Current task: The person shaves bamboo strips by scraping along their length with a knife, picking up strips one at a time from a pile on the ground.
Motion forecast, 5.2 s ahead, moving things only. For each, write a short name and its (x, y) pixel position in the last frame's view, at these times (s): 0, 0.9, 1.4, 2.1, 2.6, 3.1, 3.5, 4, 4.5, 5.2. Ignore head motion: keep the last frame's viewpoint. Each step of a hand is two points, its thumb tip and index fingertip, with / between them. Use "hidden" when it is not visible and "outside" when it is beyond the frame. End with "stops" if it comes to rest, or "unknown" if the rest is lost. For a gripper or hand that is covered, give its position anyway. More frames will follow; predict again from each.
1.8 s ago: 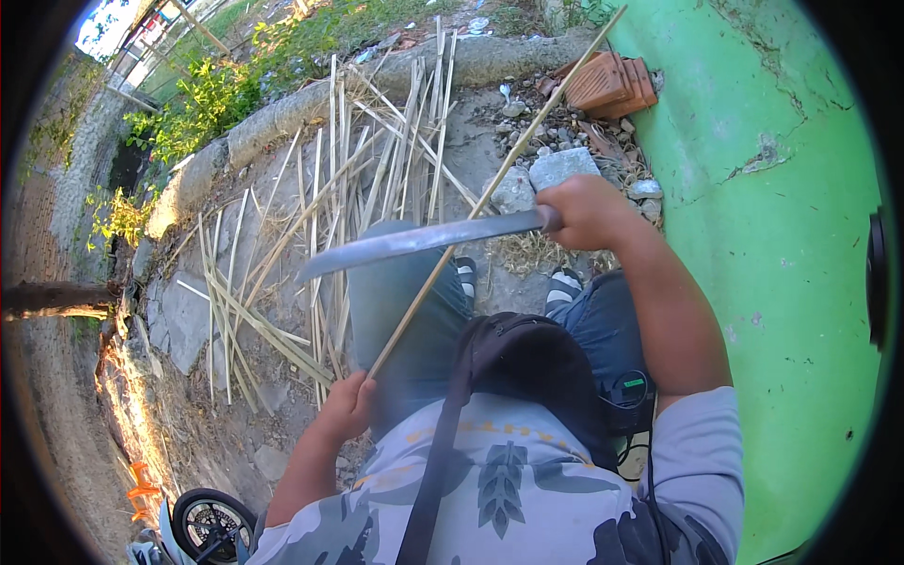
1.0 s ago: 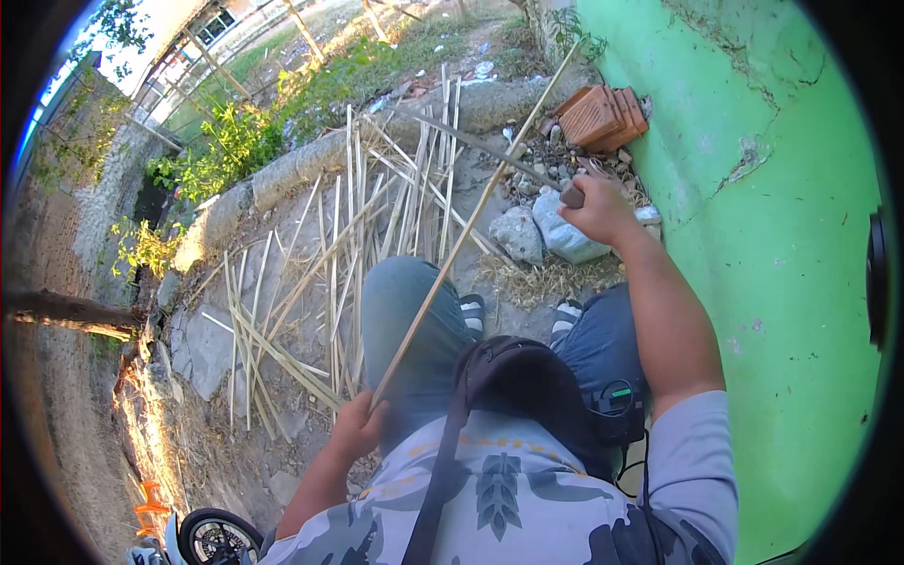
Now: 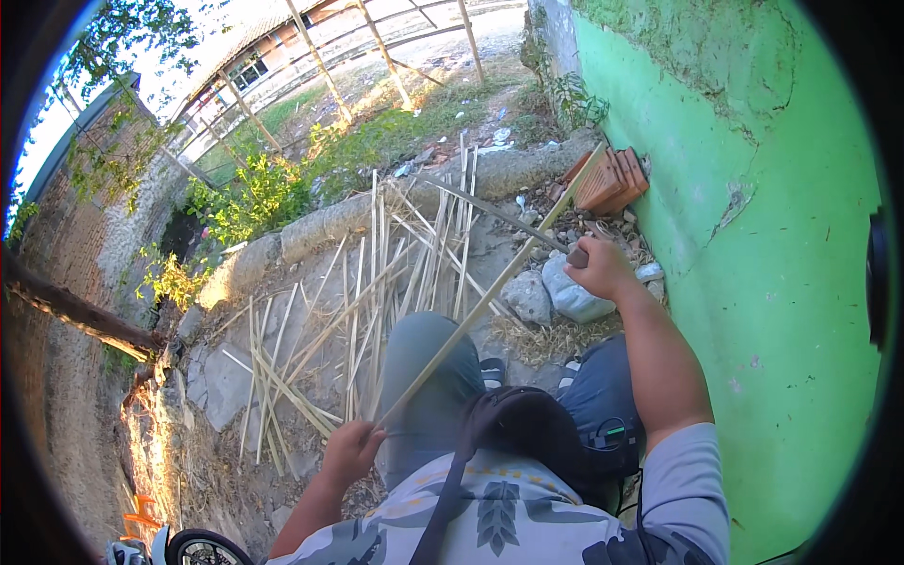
long metal knife: (511, 222) (430, 199) (414, 228) (393, 246) (406, 229) (413, 211) (393, 242) (401, 236) (405, 206) (404, 193)
long bamboo strip: (493, 290) (440, 218) (426, 228) (410, 239) (414, 240) (411, 239) (411, 237) (420, 233) (421, 218) (419, 208)
left hand: (382, 437)/(377, 432) (367, 306)/(365, 314) (375, 291)/(373, 300) (364, 297)/(361, 305) (367, 299)/(364, 308) (364, 302)/(361, 309) (359, 303)/(356, 311) (368, 302)/(365, 308) (360, 297)/(357, 306) (343, 314)/(337, 324)
right hand: (567, 268)/(577, 259) (473, 210)/(477, 203) (447, 232)/(447, 227) (426, 240)/(428, 238) (435, 239)/(437, 237) (440, 233)/(441, 231) (429, 236)/(430, 234) (437, 239)/(438, 235) (438, 221)/(444, 217) (444, 208)/(454, 200)

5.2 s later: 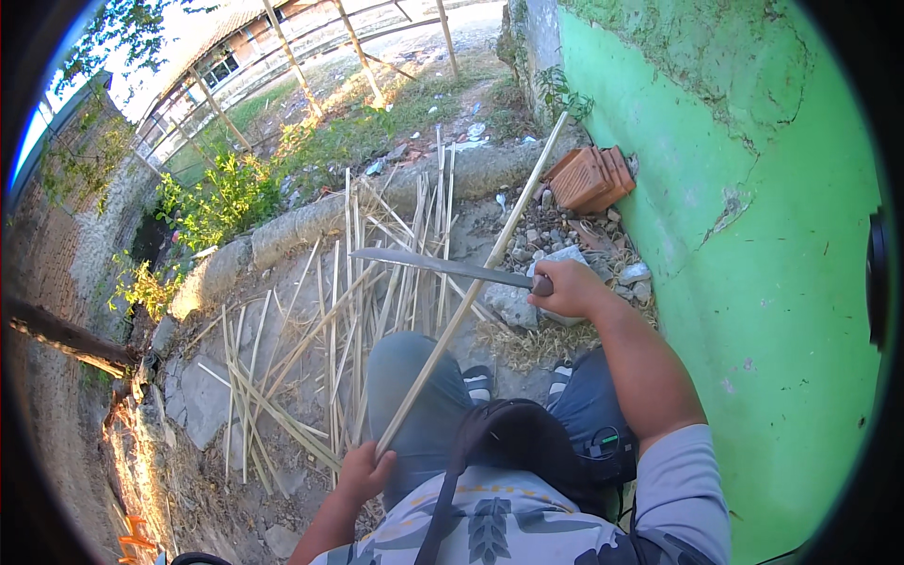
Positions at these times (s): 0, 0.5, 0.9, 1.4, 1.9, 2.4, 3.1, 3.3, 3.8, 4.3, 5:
long metal knife: (463, 270) (460, 297) (459, 283) (440, 270) (441, 248) (442, 277) (441, 282) (455, 272) (465, 262) (448, 276) (455, 265)
long bamboo strip: (477, 284) (481, 299) (484, 285) (463, 275) (456, 275) (450, 300) (463, 295) (465, 302) (470, 303) (460, 302) (460, 293)
left hand: (391, 452)/(380, 458) (392, 475)/(389, 483) (395, 447)/(392, 458) (401, 380)/(393, 389) (398, 370)/(391, 380) (394, 394)/(388, 402) (404, 405)/(397, 411) (406, 403)/(397, 411) (411, 402)/(403, 409) (407, 393)/(399, 401) (407, 381)/(400, 388)
right hand: (531, 300)/(541, 284) (537, 307)/(545, 293) (529, 294)/(535, 282) (490, 268)/(492, 266) (483, 266)/(485, 263) (483, 285)/(487, 285) (493, 287)/(497, 284) (500, 287)/(504, 285) (505, 286)/(508, 282) (486, 292)/(488, 291) (490, 279)/(494, 277)

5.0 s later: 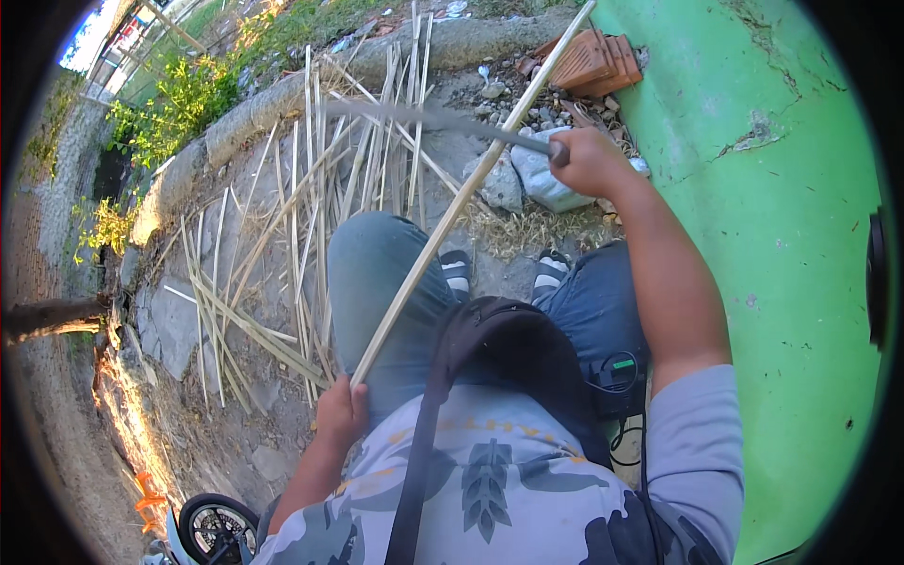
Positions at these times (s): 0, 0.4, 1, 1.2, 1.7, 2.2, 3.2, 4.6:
long metal knife: (463, 124) (382, 219) (416, 164) (399, 160) (430, 144) (357, 231) (288, 326) (323, 215)
long bamboo strip: (469, 188) (430, 218) (436, 226) (445, 212) (458, 206) (427, 205) (374, 227) (396, 197)
left hand: (364, 389)/(353, 394) (338, 395)/(330, 401) (334, 439)/(325, 441) (346, 444)/(335, 446) (362, 411)/(352, 418) (333, 408)/(327, 415) (291, 451)/(291, 454) (309, 422)/(305, 428)
right hand: (549, 162)/(554, 158) (484, 205)/(487, 199) (528, 209)/(531, 201) (526, 210)/(528, 202) (526, 197)/(530, 189) (475, 226)/(475, 216) (405, 286)/(400, 270) (445, 218)/(445, 200)

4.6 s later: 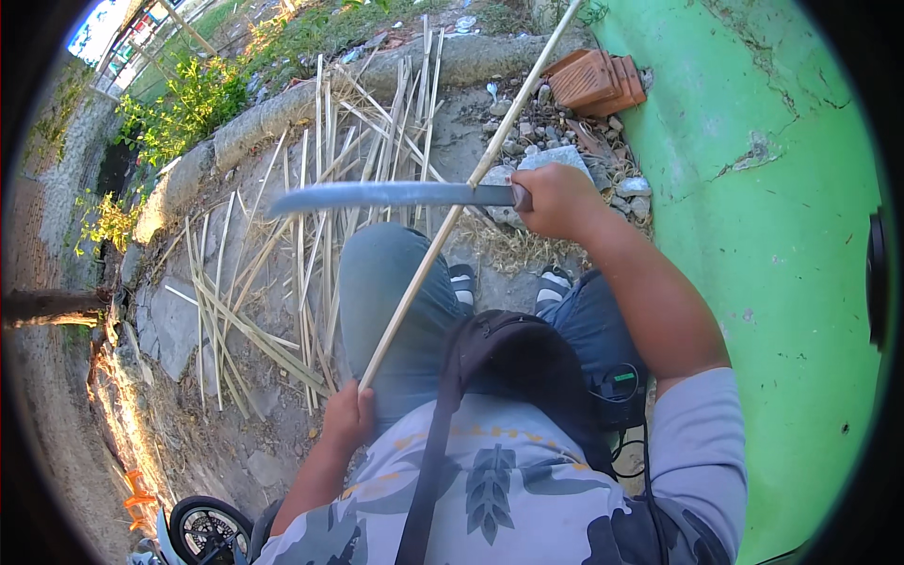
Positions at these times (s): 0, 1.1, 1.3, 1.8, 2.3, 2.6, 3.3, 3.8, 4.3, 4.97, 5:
long metal knife: (417, 194) (432, 189) (421, 246) (439, 219) (567, 48) (742, 61) (812, 118) (682, 185) (549, 170) (488, 166) (482, 170)
long bamboo strip: (468, 189) (469, 191) (472, 179) (481, 182) (528, 171) (689, 219) (773, 261) (658, 222) (574, 199) (503, 224) (501, 224)
left hand: (370, 392)/(360, 401) (375, 377)/(365, 386) (371, 379)/(361, 388) (380, 393)/(369, 403) (411, 418)/(397, 426) (485, 491)/(463, 497) (593, 529)/(562, 530) (533, 490)/(515, 501) (459, 395)/(447, 415) (404, 392)/(397, 408) (403, 389)/(396, 406)
right hand: (524, 207)/(524, 192) (533, 199)/(535, 191) (521, 201)/(524, 191) (548, 198)/(554, 188) (626, 163)/(632, 163) (743, 188)/(736, 194) (815, 256)/(805, 250) (741, 234)/(738, 225) (636, 189)/(640, 188) (567, 204)/(570, 202) (562, 206)/(565, 205)

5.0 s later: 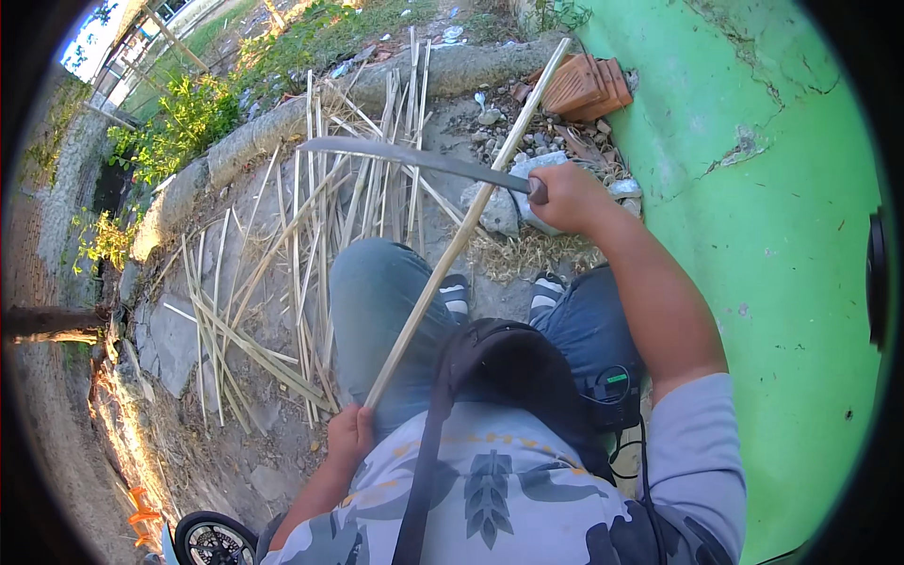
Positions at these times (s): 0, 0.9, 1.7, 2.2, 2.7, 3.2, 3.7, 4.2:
long metal knife: (438, 161) (407, 221) (421, 151) (417, 112) (440, 101) (404, 160) (390, 224) (498, 52)
long bamboo strip: (469, 219) (451, 234) (440, 212) (432, 202) (440, 205) (445, 179) (453, 192) (496, 183)
left hand: (367, 404)/(363, 420) (359, 425)/(354, 437) (347, 397)/(341, 411) (331, 406)/(326, 420) (340, 402)/(335, 417) (325, 417)/(320, 431) (335, 438)/(331, 451) (355, 458)/(347, 471)
right hand: (533, 196)/(537, 194) (509, 236)/(514, 234) (513, 185)/(514, 179) (511, 166)/(512, 160) (519, 174)/(520, 166) (529, 150)/(533, 139) (539, 182)/(537, 171) (630, 153)/(630, 141)

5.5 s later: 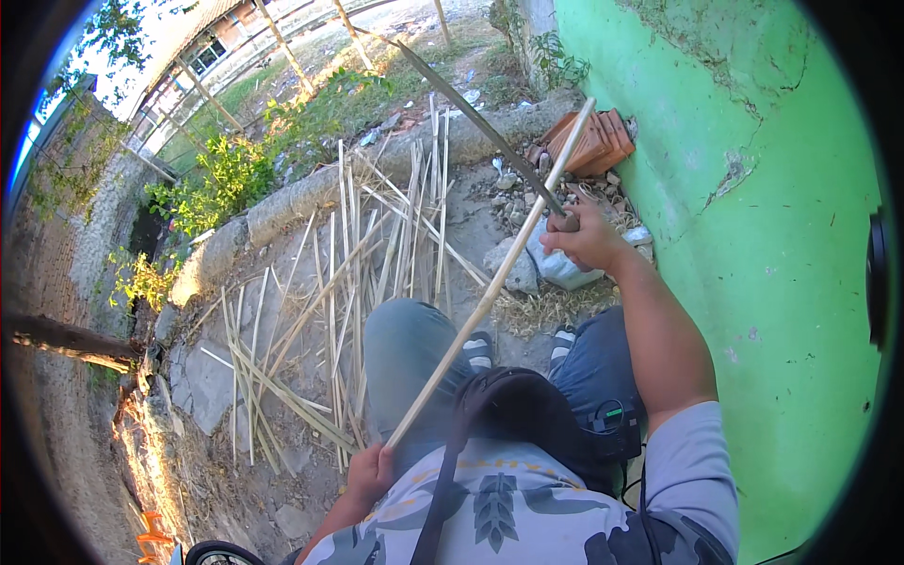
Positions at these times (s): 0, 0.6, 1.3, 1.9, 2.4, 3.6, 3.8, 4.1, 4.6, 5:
long metal knife: (497, 140) (707, 209) (672, 219) (463, 269) (368, 238) (407, 238) (412, 223) (409, 222) (411, 212) (412, 236)
long bamboo strip: (503, 271) (689, 323) (684, 301) (476, 261) (388, 233) (427, 233) (424, 239) (423, 237) (421, 236) (427, 244)
left hand: (390, 449)/(386, 462) (561, 519)/(552, 528) (594, 481)/(579, 488) (410, 410)/(408, 426) (335, 335)/(332, 350) (376, 318)/(370, 331) (377, 325)/(369, 337) (375, 331)/(367, 341) (373, 334)/(366, 344) (377, 340)/(368, 351)
right hand: (544, 238)/(554, 236) (729, 293)/(718, 280) (711, 290)/(701, 271) (540, 259)/(543, 250) (411, 234)/(419, 224) (450, 225)/(454, 220) (457, 226)/(461, 224) (456, 226)/(459, 223) (454, 227)/(458, 225) (464, 227)/(467, 222)

